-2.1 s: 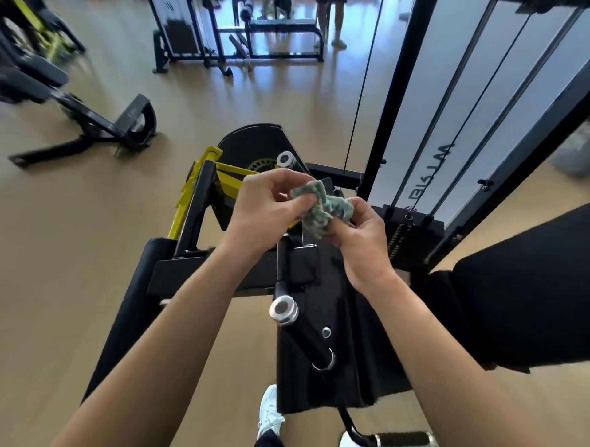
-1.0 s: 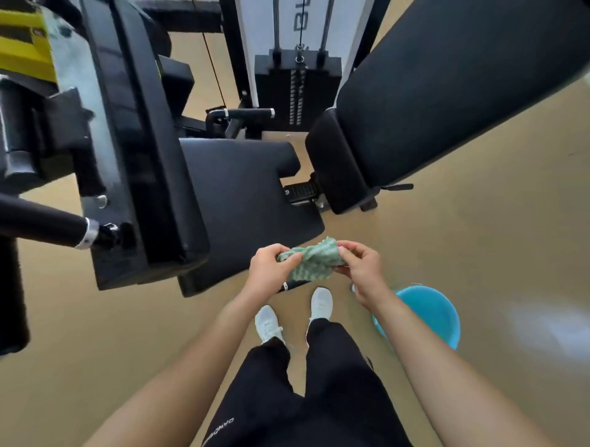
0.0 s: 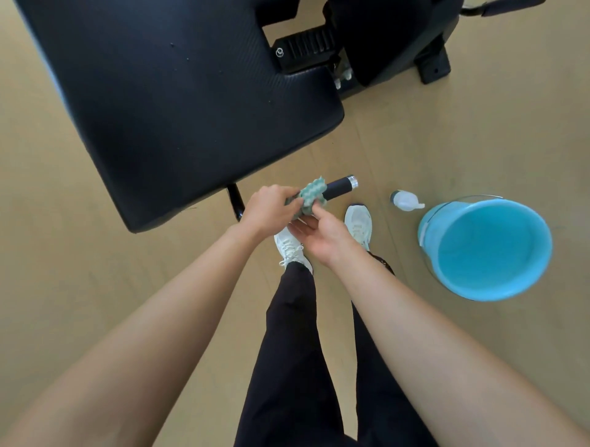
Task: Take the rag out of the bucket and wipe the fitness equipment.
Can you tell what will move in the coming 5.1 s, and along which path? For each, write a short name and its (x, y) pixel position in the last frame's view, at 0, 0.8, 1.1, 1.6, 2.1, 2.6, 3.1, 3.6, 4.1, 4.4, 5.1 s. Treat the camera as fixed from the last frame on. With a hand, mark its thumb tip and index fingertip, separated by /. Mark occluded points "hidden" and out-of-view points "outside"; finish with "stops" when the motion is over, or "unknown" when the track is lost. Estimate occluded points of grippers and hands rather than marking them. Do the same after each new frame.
green striped cleaning rag: (309, 196) (295, 207) (320, 195) (328, 187) (311, 192) (310, 196) (333, 183) (297, 207) (307, 83) outside outside
left hand: (298, 198)/(296, 206) (296, 201)/(302, 198) (310, 187)/(293, 203) (317, 191)/(303, 201) (295, 200)/(281, 207) (299, 201)/(295, 208) (317, 193)/(304, 198) (285, 206)/(292, 204) (290, 104)/(282, 114) outside outside
right hand: (309, 203)/(296, 203) (296, 210)/(292, 205) (330, 197)/(322, 196) (333, 190)/(325, 189) (315, 197)/(307, 194) (310, 199)/(304, 199) (339, 184)/(331, 188) (300, 209)/(297, 208) (309, 83)/(314, 81) outside outside

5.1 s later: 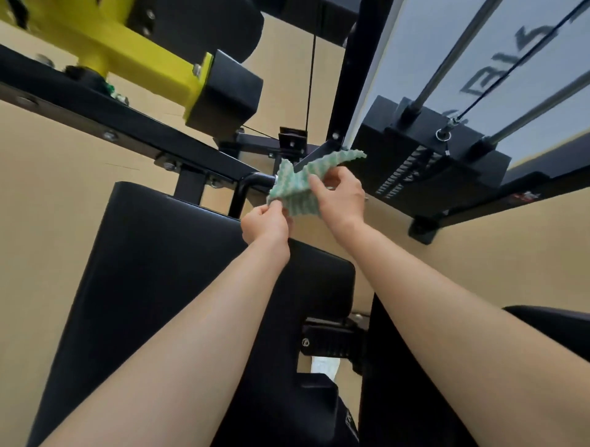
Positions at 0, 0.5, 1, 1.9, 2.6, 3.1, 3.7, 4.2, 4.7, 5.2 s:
green striped cleaning rag: (302, 185) (285, 183) (304, 188) (306, 185) (296, 194) (302, 191) (304, 190) (327, 203) (309, 185) (328, 193)
left hand: (279, 202)/(282, 204) (273, 187)/(281, 184) (256, 182)/(258, 168) (263, 168)/(255, 165) (264, 167)/(260, 170) (264, 166)/(260, 169) (264, 166)/(260, 171) (263, 167)/(259, 169) (264, 166)/(260, 171) (263, 171)/(256, 164)
right hand: (312, 175)/(319, 173) (290, 193)/(286, 173) (299, 192)/(300, 180) (301, 183)/(301, 195) (306, 176)/(304, 192) (285, 185)/(280, 168) (274, 187)/(276, 172) (331, 212)/(327, 198) (282, 188)/(282, 171) (313, 195)/(309, 182)

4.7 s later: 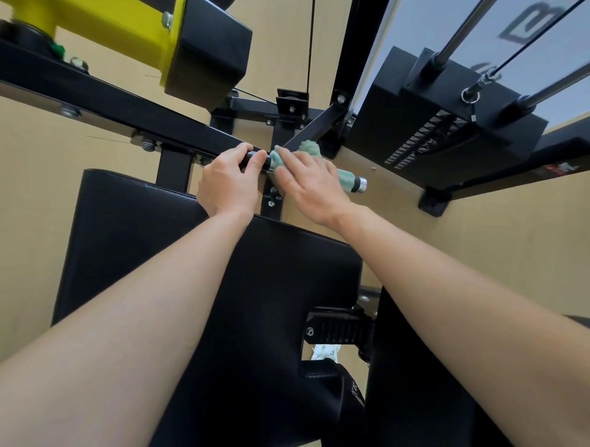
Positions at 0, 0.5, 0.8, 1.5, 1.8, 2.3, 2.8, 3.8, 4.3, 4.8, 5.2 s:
green striped cleaning rag: (311, 164) (333, 172) (320, 196) outside hidden hidden hidden hidden hidden hidden hidden
left hand: (257, 145)/(253, 149) (256, 150)/(248, 141) (253, 170)/(236, 143) outside unknown
right hand: (280, 169)/(279, 148) (316, 176)/(312, 160) (318, 199)/(314, 189) outside unknown

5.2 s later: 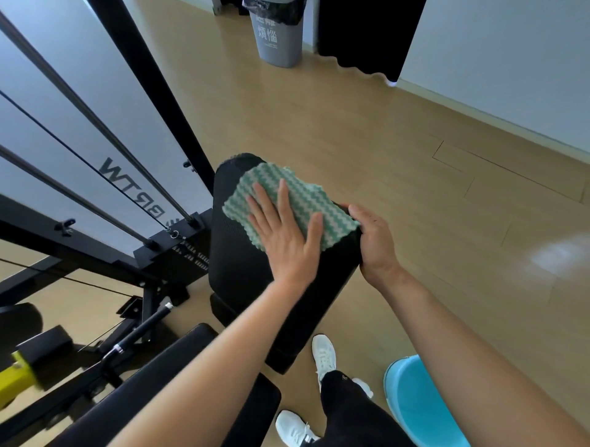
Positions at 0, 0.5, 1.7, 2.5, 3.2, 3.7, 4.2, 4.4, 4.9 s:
green striped cleaning rag: (287, 208) (284, 218) (235, 223) (241, 278) (286, 307) (233, 248) (279, 324) (251, 297) (276, 319)
left hand: (316, 210)/(280, 183) (320, 224)/(264, 201) (263, 211)/(218, 199) (259, 261)/(224, 260) (323, 311)/(270, 287) (250, 229)/(212, 224) (302, 315)/(260, 309) (274, 280)/(234, 279) (304, 316)/(257, 299)
right hand: (349, 209)/(332, 208) (346, 212)/(340, 219) (334, 222)/(347, 221) (321, 276)/(341, 261) (320, 277)/(341, 258) (319, 275)/(341, 257) (320, 280)/(342, 263) (320, 282)/(342, 264) (305, 307)/(327, 286)

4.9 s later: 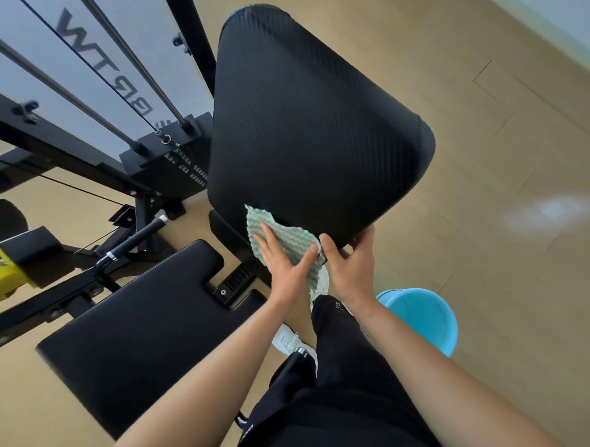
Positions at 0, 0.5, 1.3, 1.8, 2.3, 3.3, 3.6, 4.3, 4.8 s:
green striped cleaning rag: (286, 244) (258, 205) (226, 223) (270, 268) (233, 234) (270, 281) (260, 274) (268, 283) (227, 237)
left hand: (320, 245)/(265, 221) (283, 197)/(237, 183) (228, 203)/(214, 211) (279, 255)/(256, 254) (238, 219)/(218, 219) (276, 272)/(255, 272) (258, 258)/(245, 262) (270, 270)/(255, 273) (229, 224)/(215, 226)
right hand: (323, 235)/(350, 215) (321, 238)/(350, 216) (286, 265)/(304, 256) (288, 269)/(303, 259) (286, 267)/(299, 255) (282, 281)/(295, 272) (284, 281)/(295, 273) stops

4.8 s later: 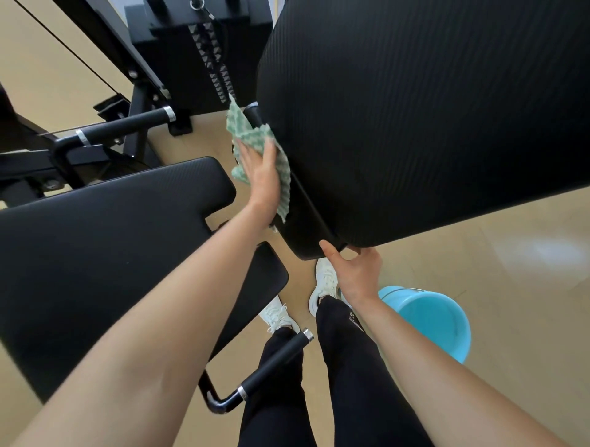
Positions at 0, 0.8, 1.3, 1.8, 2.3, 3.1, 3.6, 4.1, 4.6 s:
green striped cleaning rag: (258, 157) (310, 254) (334, 243) (408, 226) outside outside outside outside outside
left hand: (273, 134)/(243, 139) (306, 249)/(307, 244) (326, 239)/(322, 234) (401, 235)/(399, 213) outside outside outside outside outside
right hand: (321, 243)/(339, 239) (327, 262)/(323, 258) (349, 251)/(348, 245) (435, 234)/(444, 222) outside unknown

